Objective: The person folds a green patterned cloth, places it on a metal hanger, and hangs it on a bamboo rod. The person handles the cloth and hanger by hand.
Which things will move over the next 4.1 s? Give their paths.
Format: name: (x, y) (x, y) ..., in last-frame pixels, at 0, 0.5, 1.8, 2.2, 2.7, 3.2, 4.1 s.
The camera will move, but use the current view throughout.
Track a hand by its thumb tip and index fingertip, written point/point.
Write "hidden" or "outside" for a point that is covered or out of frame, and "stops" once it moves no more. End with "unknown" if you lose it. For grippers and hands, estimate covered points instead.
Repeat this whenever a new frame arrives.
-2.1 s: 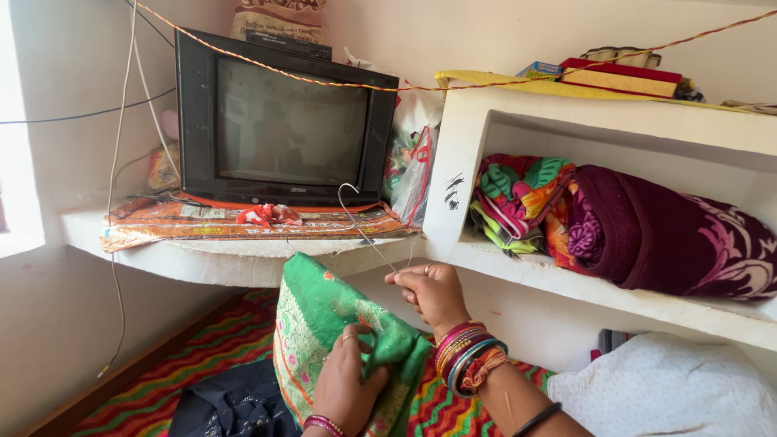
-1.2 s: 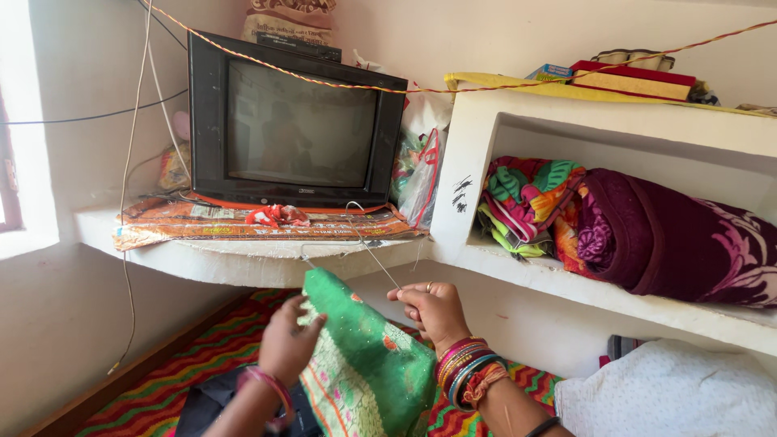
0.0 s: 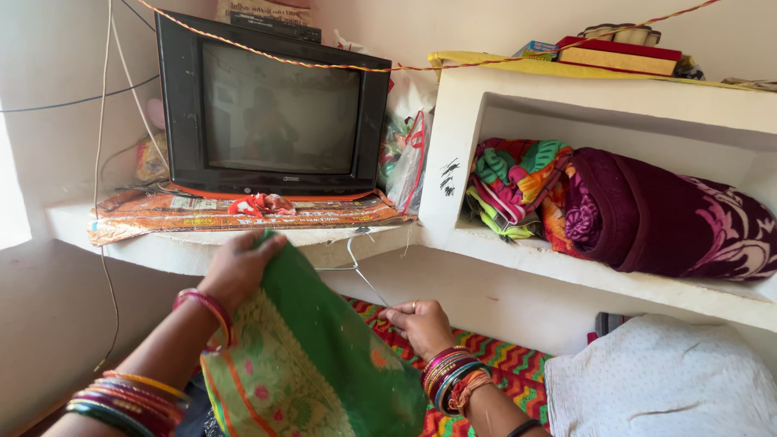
green patterned cloth: (306, 352) (275, 357) (322, 348) (344, 370) (341, 350) (335, 374) (321, 385)
metal wire hanger: (352, 273) (369, 243) (350, 247) (383, 264) (373, 244) (341, 262) (363, 279)
left hand: (282, 237)/(278, 240) (213, 277)/(198, 283) (365, 375)/(362, 326) (327, 309)/(328, 288) (293, 397)/(298, 369) (296, 314)/(256, 290) (290, 306)/(274, 314)
right hand: (387, 312)/(382, 314) (406, 288)/(399, 289) (374, 291)/(368, 291) (397, 305)/(398, 306) (398, 282)/(395, 281) (391, 299)/(386, 298) (399, 320)/(395, 322)

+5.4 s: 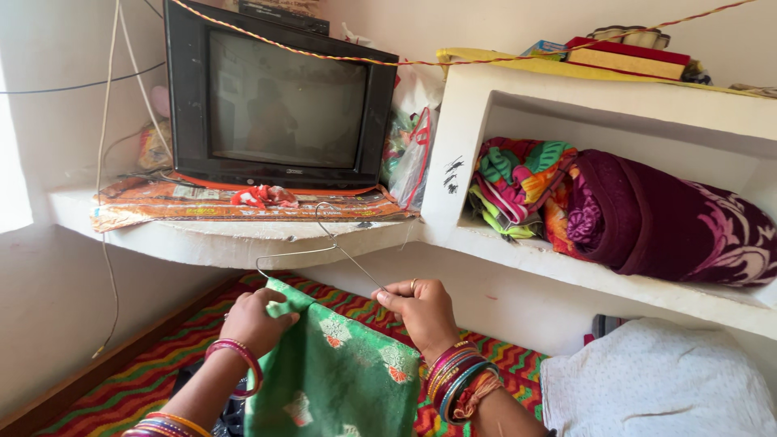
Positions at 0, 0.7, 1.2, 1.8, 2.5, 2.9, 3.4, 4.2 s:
green patterned cloth: (330, 370) (321, 375) (300, 381) (306, 383) (284, 361) (327, 371) (318, 376) (313, 376)
metal wire hanger: (334, 254) (319, 259) (321, 265) (313, 263) (316, 248) (319, 245) (316, 256) (326, 262)
left hand: (296, 317)/(281, 297) (255, 289)/(238, 295) (257, 303)/(221, 299) (336, 331)/(336, 322) (392, 351)/(391, 342) (294, 304)/(294, 294) (265, 290)/(270, 289) (251, 291)/(233, 299)
right hand: (379, 294)/(375, 293) (379, 299)/(372, 299) (384, 306)/(376, 308) (366, 301)/(360, 302) (360, 292)/(354, 295) (362, 292)/(353, 295) (365, 299)/(356, 304) (383, 303)/(374, 310)

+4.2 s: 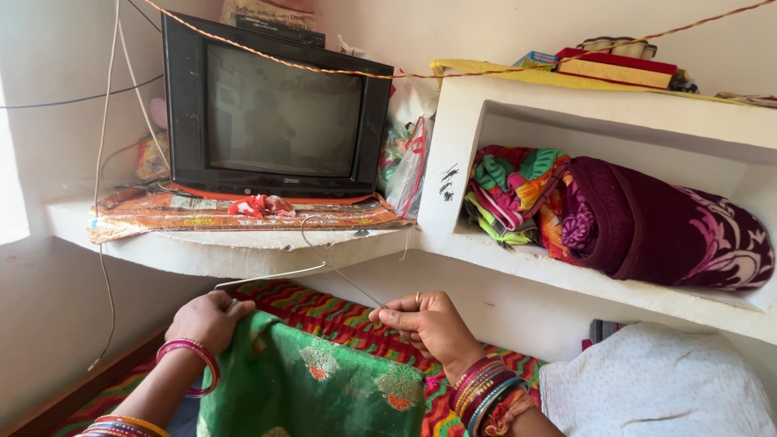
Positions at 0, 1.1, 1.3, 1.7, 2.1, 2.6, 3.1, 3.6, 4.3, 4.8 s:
green patterned cloth: (313, 386) (306, 376) (305, 377) (312, 380) (317, 386) (303, 369) (315, 381) (320, 386) (340, 368) (335, 362)
metal wire hanger: (325, 272) (346, 262) (339, 264) (333, 259) (354, 269) (378, 290) (316, 265) (320, 264) (334, 217) (337, 208)
left hand: (251, 302)/(232, 310) (237, 282)/(226, 288) (232, 287)/(221, 298) (247, 284)/(234, 304) (270, 308)/(272, 325) (284, 259)/(279, 282) (236, 288)/(186, 278) (315, 258)/(331, 270) (367, 199)/(358, 223) (361, 192)/(352, 215)
right hand: (382, 312)/(373, 319) (379, 372)/(388, 325) (370, 373)/(382, 328) (379, 293)/(383, 317) (391, 302)/(394, 320) (409, 320)/(413, 336) (367, 293)/(368, 308) (384, 286)/(384, 296) (425, 295)/(467, 281) (390, 319)/(392, 302)

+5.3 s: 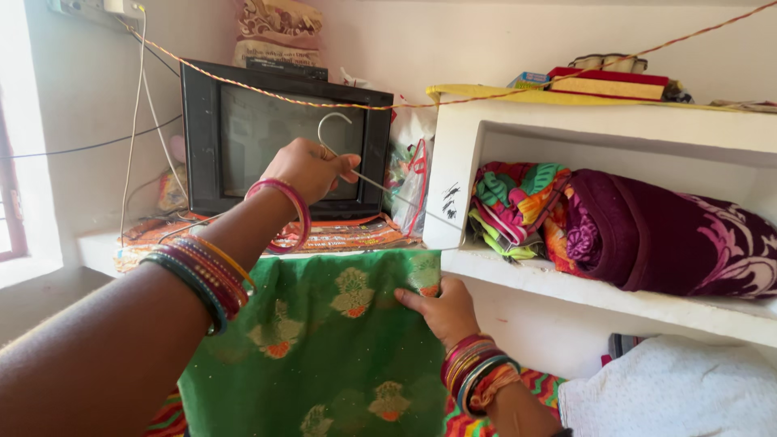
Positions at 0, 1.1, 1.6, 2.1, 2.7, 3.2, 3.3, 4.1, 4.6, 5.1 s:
green patterned cloth: (316, 346) (323, 354) (330, 363) (333, 371) (341, 376) (341, 376) (341, 377) (303, 372) (309, 375) (334, 364)
metal wire hanger: (334, 168) (306, 215) (328, 224) (329, 237) (314, 254) (318, 249) (332, 249) (316, 265) (290, 283) (284, 265)
left hand: (358, 159)/(350, 179) (325, 206)/(317, 226) (347, 207)/(345, 230) (346, 228)/(341, 247) (331, 248)/(327, 260) (337, 239)/(335, 257) (350, 242)/(346, 257) (320, 235)/(332, 242) (293, 263)/(302, 261) (288, 258)/(286, 263)
right hand: (399, 294)/(409, 291) (372, 290)/(387, 278) (399, 300)/(432, 297) (391, 313)/(392, 314) (391, 304)/(399, 309) (414, 331)/(418, 320) (396, 337)/(422, 305) (298, 400)/(310, 324) (342, 324)/(330, 316) (398, 318)/(382, 305)

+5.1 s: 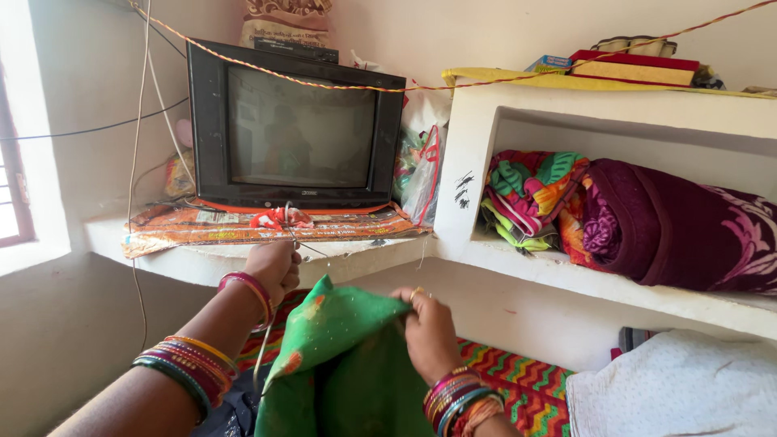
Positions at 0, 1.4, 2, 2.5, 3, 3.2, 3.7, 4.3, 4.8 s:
green patterned cloth: (340, 358) (325, 360) (322, 343) (315, 336) (290, 334) (282, 340) (305, 346) (270, 340) (282, 340)
metal wire hanger: (289, 255) (309, 231) (332, 208) (333, 221) (309, 201) (303, 210) (316, 211) (278, 218) (285, 219)
left hand: (293, 248)/(291, 253) (291, 296)/(292, 293) (293, 312)/(282, 308) (341, 247)/(318, 241) (264, 234)/(219, 243) (247, 249)/(197, 262) (319, 282)/(279, 295) (333, 286)/(327, 268) (367, 305)/(380, 299)
right hand: (406, 313)/(390, 298) (375, 281)/(368, 284) (406, 261)/(396, 267) (406, 276)/(397, 283) (406, 255)/(394, 264) (401, 259)/(389, 267) (392, 260)/(382, 265) (352, 266)/(344, 267) (357, 271)/(349, 273)

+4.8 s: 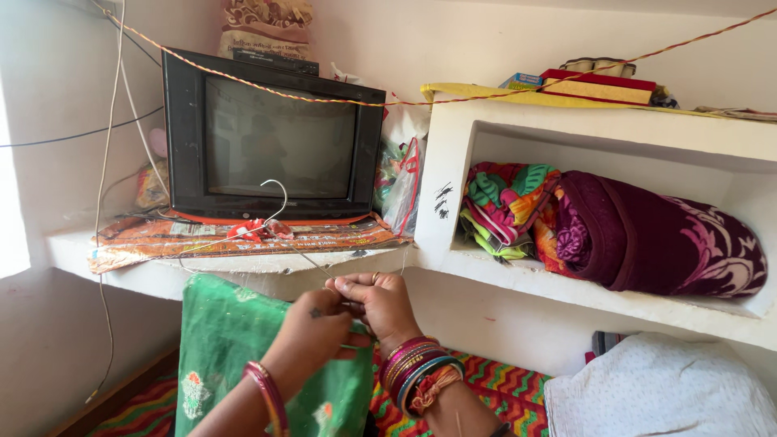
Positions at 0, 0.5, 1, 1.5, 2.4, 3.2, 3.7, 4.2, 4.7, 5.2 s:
green patterned cloth: (261, 352) (291, 367) (288, 363) (282, 354) (282, 367) (309, 366) (318, 366) (325, 365) (336, 367) (329, 364)
metal wire hanger: (266, 228) (273, 225) (291, 224) (313, 224) (316, 224) (333, 223) (351, 219) (355, 218) (381, 217) (369, 212)
left hand: (349, 314)/(362, 308) (249, 285)/(180, 282) (220, 302)/(193, 318) (204, 257)/(169, 264) (244, 246)/(244, 252) (275, 248)/(263, 262) (295, 241)/(282, 259) (303, 241)/(288, 255) (327, 239)/(314, 256) (306, 240)/(300, 243)
right hand: (339, 280)/(331, 283) (358, 277)/(347, 283) (379, 273)/(369, 281) (405, 277)/(395, 285) (413, 276)/(435, 267) (412, 302)/(407, 290) (421, 340)/(435, 337) (411, 392)/(395, 370) (407, 377)/(415, 343) (418, 339)/(424, 323)

